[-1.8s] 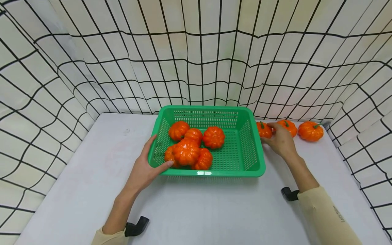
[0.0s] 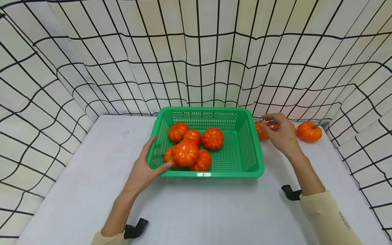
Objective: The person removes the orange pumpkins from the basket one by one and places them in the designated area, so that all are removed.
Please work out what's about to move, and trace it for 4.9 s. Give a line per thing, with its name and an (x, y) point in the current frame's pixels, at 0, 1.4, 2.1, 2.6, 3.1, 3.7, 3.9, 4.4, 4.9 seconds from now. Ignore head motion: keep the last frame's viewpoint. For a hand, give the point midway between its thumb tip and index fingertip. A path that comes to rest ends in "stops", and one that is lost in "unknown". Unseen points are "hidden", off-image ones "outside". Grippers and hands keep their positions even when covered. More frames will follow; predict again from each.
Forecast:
small orange pumpkin: (213, 139) (213, 139) (213, 139) (212, 139) (213, 145) (217, 148) (217, 148) (220, 134) (226, 131)
right hand: (253, 122) (220, 135) (211, 138) (207, 140) (208, 144) (210, 148) (209, 147) (213, 133) (217, 129)

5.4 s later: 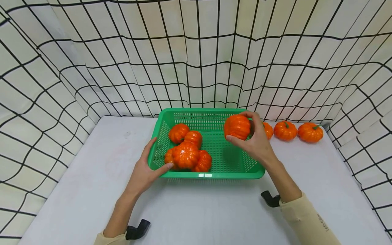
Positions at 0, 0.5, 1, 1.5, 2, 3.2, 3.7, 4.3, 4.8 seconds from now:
small orange pumpkin: (237, 128) (242, 128) (242, 128) (246, 129) (252, 130) (275, 136) (274, 144) (272, 150) (271, 152)
right hand: (226, 125) (229, 122) (231, 126) (235, 127) (241, 127) (268, 135) (267, 144) (263, 151) (262, 153)

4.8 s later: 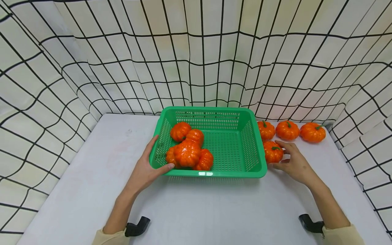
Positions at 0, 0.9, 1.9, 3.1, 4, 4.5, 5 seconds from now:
right hand: (263, 153) (264, 152) (264, 140) (239, 142) (221, 144) (212, 148) (203, 151)

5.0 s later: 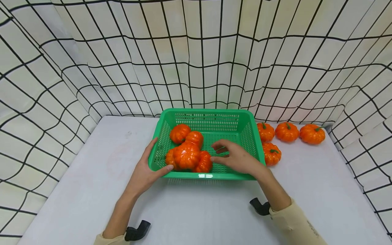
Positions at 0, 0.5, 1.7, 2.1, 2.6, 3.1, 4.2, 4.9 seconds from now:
small orange pumpkin: (204, 162) (204, 162) (221, 148) (227, 143) (233, 140) (236, 141) (250, 140) (265, 136)
right hand: (203, 153) (196, 158) (212, 143) (218, 137) (220, 133) (225, 136) (237, 136) (252, 132)

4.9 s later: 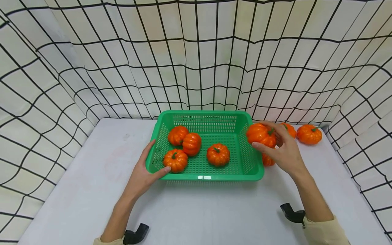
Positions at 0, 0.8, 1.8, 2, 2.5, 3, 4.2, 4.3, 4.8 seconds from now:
small orange pumpkin: (262, 137) (284, 137) (293, 147) (293, 149) (292, 152) stops
right hand: (249, 133) (275, 134) (286, 146) (286, 148) (284, 151) (286, 152) (279, 137) (275, 137) (258, 142)

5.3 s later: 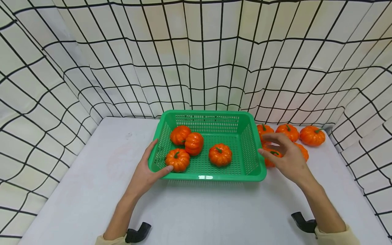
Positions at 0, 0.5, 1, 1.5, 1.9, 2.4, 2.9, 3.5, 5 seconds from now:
small orange pumpkin: (220, 155) (220, 155) (220, 155) (220, 155) (220, 155) (220, 155) (219, 157) (220, 158) (231, 139)
right hand: (253, 144) (242, 147) (232, 147) (224, 148) (219, 149) (214, 152) (212, 156) (212, 159) (225, 137)

